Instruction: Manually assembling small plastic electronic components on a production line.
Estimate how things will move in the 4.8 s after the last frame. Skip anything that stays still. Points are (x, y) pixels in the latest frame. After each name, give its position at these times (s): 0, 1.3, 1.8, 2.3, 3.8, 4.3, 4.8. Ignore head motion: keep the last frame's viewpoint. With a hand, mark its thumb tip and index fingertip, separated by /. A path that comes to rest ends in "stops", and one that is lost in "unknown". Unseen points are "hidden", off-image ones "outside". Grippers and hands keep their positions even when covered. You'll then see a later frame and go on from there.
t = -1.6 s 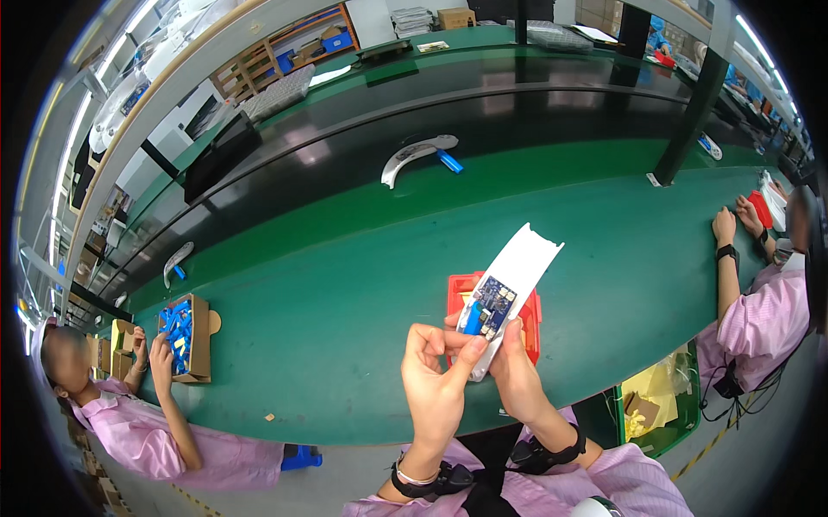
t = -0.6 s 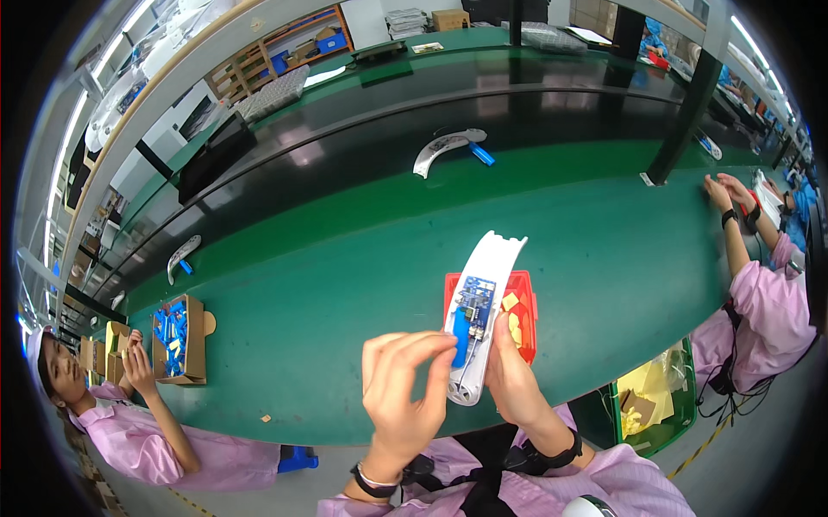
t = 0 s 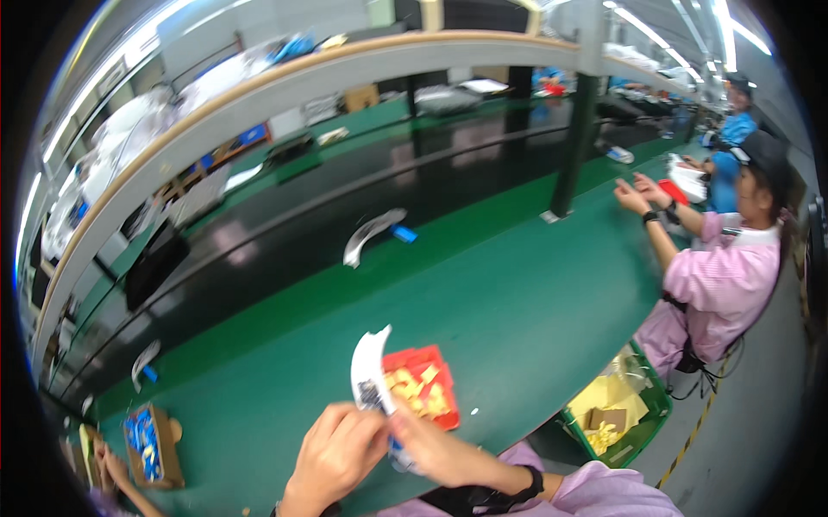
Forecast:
white curved plastic housing with circuit board: (375, 392) (519, 322) (478, 356) (382, 373) (365, 358) (275, 278) (308, 256)
left hand: (383, 435)/(382, 420) (393, 409)/(382, 395) (394, 417)/(388, 405) (407, 417)/(401, 402) (427, 419)/(377, 376) (299, 301)/(304, 303) (297, 291)/(283, 283)
right hand: (392, 419)/(379, 397) (392, 375)/(380, 349) (397, 394)/(390, 349) (417, 394)/(396, 351) (410, 362)/(395, 327) (424, 505)/(375, 495) outside

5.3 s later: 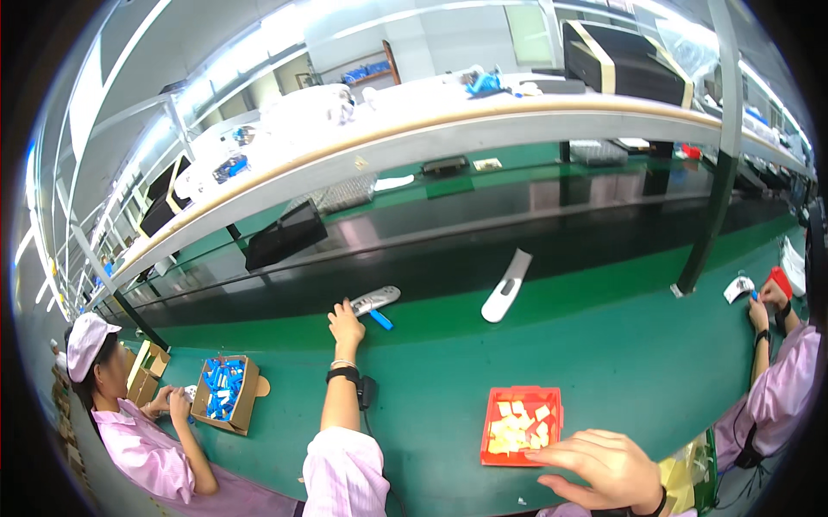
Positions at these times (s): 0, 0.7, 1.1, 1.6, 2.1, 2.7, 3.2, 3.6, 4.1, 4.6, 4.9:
white curved plastic housing with circuit board: (370, 302) (483, 364) (510, 363) (531, 378) (557, 381) (569, 382) (587, 384) (602, 387) (611, 393) (625, 389) (632, 409)
blue cylindrical battery: (380, 319) (471, 403) (490, 410) (485, 421) (505, 422) (508, 425) (516, 425) (525, 423) (527, 429) (543, 421) (548, 416)
left hand: (354, 325)/(345, 300) (455, 330)/(471, 305) (473, 413)/(472, 380) (493, 431)/(479, 414) (493, 423)/(496, 405) (497, 434)/(500, 415) (499, 426)/(500, 410) (508, 432)/(491, 417) (509, 433)/(486, 422) (526, 427)/(508, 406) (502, 408)/(494, 400)
right hand: (555, 476)/(545, 454) (479, 409)/(494, 339) (513, 406)/(507, 382) (511, 416)/(522, 381) (508, 427)/(539, 388) (512, 431)/(543, 393) (521, 433)/(547, 398) (523, 437)/(547, 402) (530, 443)/(570, 394) (542, 437)/(576, 394) (549, 427)/(594, 394)

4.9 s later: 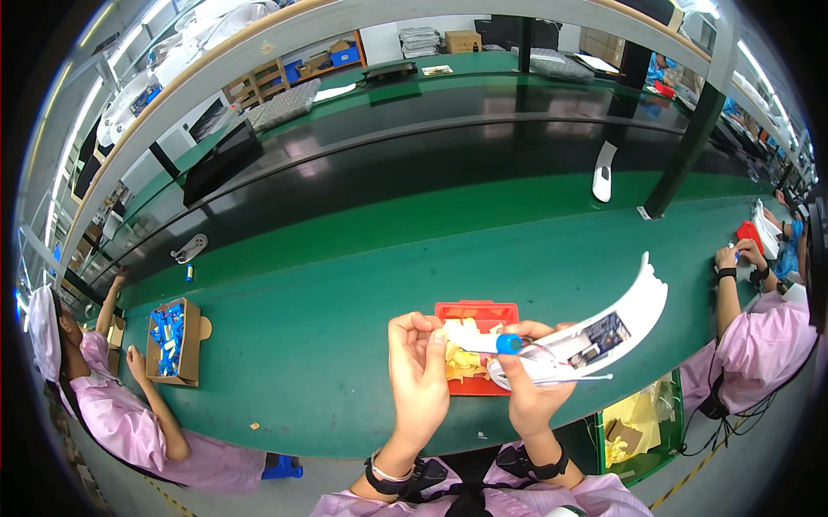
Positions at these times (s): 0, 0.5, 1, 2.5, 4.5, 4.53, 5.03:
white curved plastic housing with circuit board: (599, 337) (570, 297) (530, 305) (529, 293) (453, 315) stops
blue cylindrical battery: (499, 344) (504, 338) (468, 352) (496, 335) (446, 346) (444, 346) (444, 332)
left hand: (445, 332)/(434, 322) (448, 338)/(458, 326) (476, 372)/(460, 348) (484, 366)/(469, 351) (451, 328)/(455, 305) (452, 330)/(455, 305) (450, 332)/(438, 288)
right hand: (503, 356)/(554, 317) (521, 334)/(545, 301) (496, 339)/(508, 308) (512, 327)/(508, 310) (452, 359)/(457, 317) (451, 360)/(457, 317) (454, 351)/(461, 312)

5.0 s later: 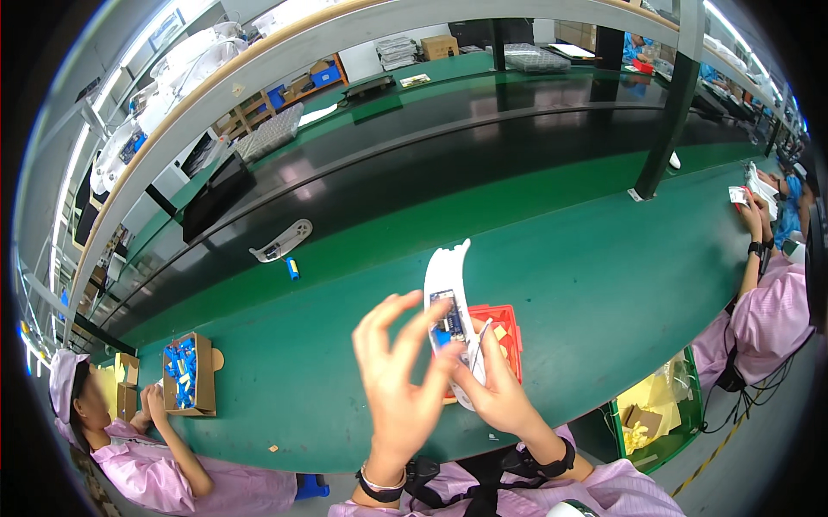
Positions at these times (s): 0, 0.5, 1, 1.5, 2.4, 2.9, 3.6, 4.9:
white curved plastic housing with circuit board: (450, 321) (453, 316) (458, 318) (453, 319) (461, 318) (446, 335) (427, 343) (443, 342)
blue cylindrical battery: (442, 341) (443, 340) (448, 342) (443, 343) (446, 347) (446, 361) (438, 385) (440, 362)
left hand: (446, 342)/(428, 301) (452, 352)/(449, 346) (459, 366)/(458, 362) (450, 366)/(453, 366) (454, 366)/(454, 372) (435, 368)/(432, 362) (428, 385)/(424, 380) (455, 400)/(447, 386)
right hand: (454, 359)/(457, 320) (440, 380)/(456, 318) (476, 354)/(455, 317) (467, 364)/(456, 321) (473, 366)/(461, 328) (481, 348)/(453, 330) (458, 365)/(434, 341) (458, 361)/(438, 333)

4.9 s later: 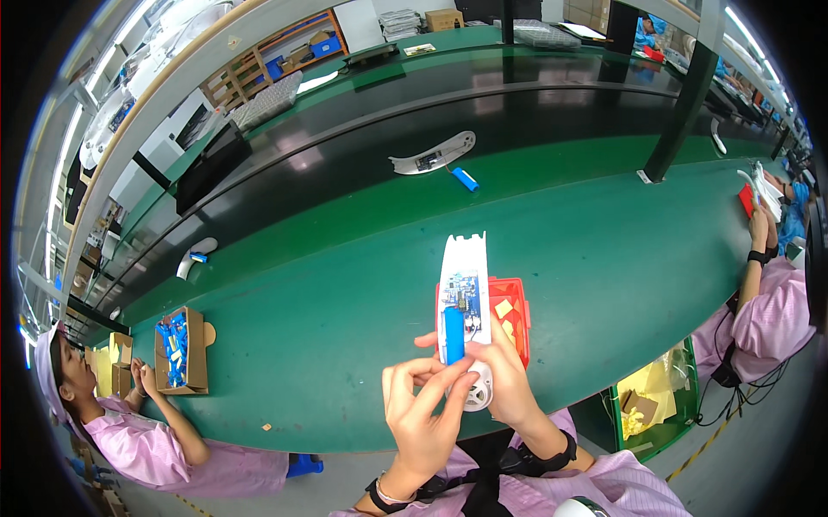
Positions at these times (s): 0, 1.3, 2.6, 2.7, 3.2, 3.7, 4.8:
white curved plastic housing with circuit board: (464, 314) (340, 146) (385, 113) stops
white curved plastic housing with circuit board: (194, 253) (194, 253) (213, 237) (222, 226) (277, 239) (359, 298) (440, 273)
blue cylindrical battery: (454, 336) (351, 174) hidden hidden hidden hidden hidden
blue cylindrical battery: (198, 257) (198, 257) (223, 237) (224, 240) (245, 288) (318, 361) (378, 326)
left hand: (468, 378)/(462, 363) (365, 208)/(340, 181) (251, 225)/(240, 225) (243, 230)/(233, 225) (346, 330)/(336, 322) (392, 348)/(378, 328) (390, 331)/(390, 312)
right hand: (473, 335)/(451, 305) (564, 277)/(557, 256) (538, 339)/(534, 330) (540, 332)/(531, 330) (406, 297)/(403, 250) (442, 286)/(432, 263) (418, 340)/(443, 291)

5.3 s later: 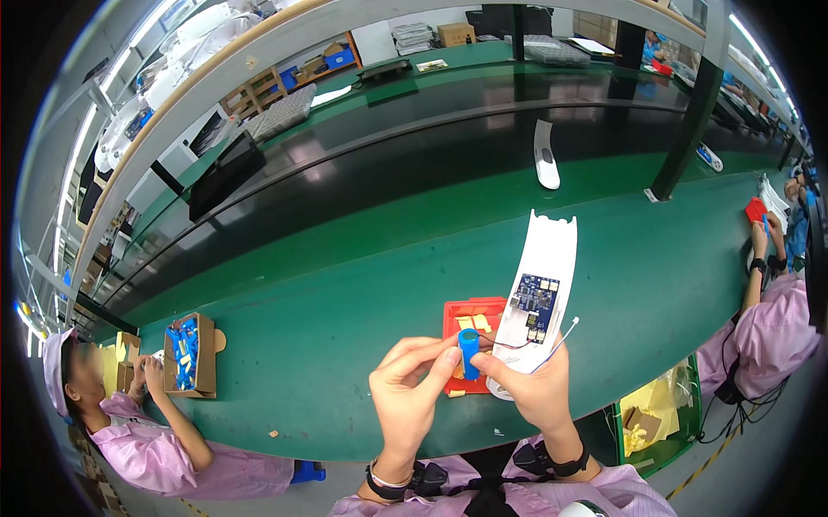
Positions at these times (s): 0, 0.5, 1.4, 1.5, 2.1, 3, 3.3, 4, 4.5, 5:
white curved plastic housing with circuit board: (537, 304) (552, 312) (610, 297) (610, 298) (600, 297) (573, 307) (562, 311) (555, 312) (551, 311) (546, 311)
blue cylindrical battery: (468, 353) (474, 348) (568, 296) (568, 298) (550, 313) (513, 339) (496, 339) (503, 343) (476, 356) (494, 362)
left hand: (454, 354)/(452, 336) (453, 352)/(443, 326) (450, 352)/(457, 343) (453, 359)/(462, 352) (461, 398)/(460, 384) (463, 360)/(461, 341) (483, 368)/(467, 363) (482, 365)/(476, 367) (462, 377)/(448, 369) (474, 386)/(466, 376)
right hand: (480, 361)/(501, 314) (483, 357)/(509, 320) (582, 297)/(601, 274) (585, 297)/(603, 274) (562, 317)/(578, 285) (513, 340)/(528, 305) (504, 334)/(515, 302) (523, 330)/(522, 311) (511, 334)/(526, 309) (526, 331)/(520, 308)

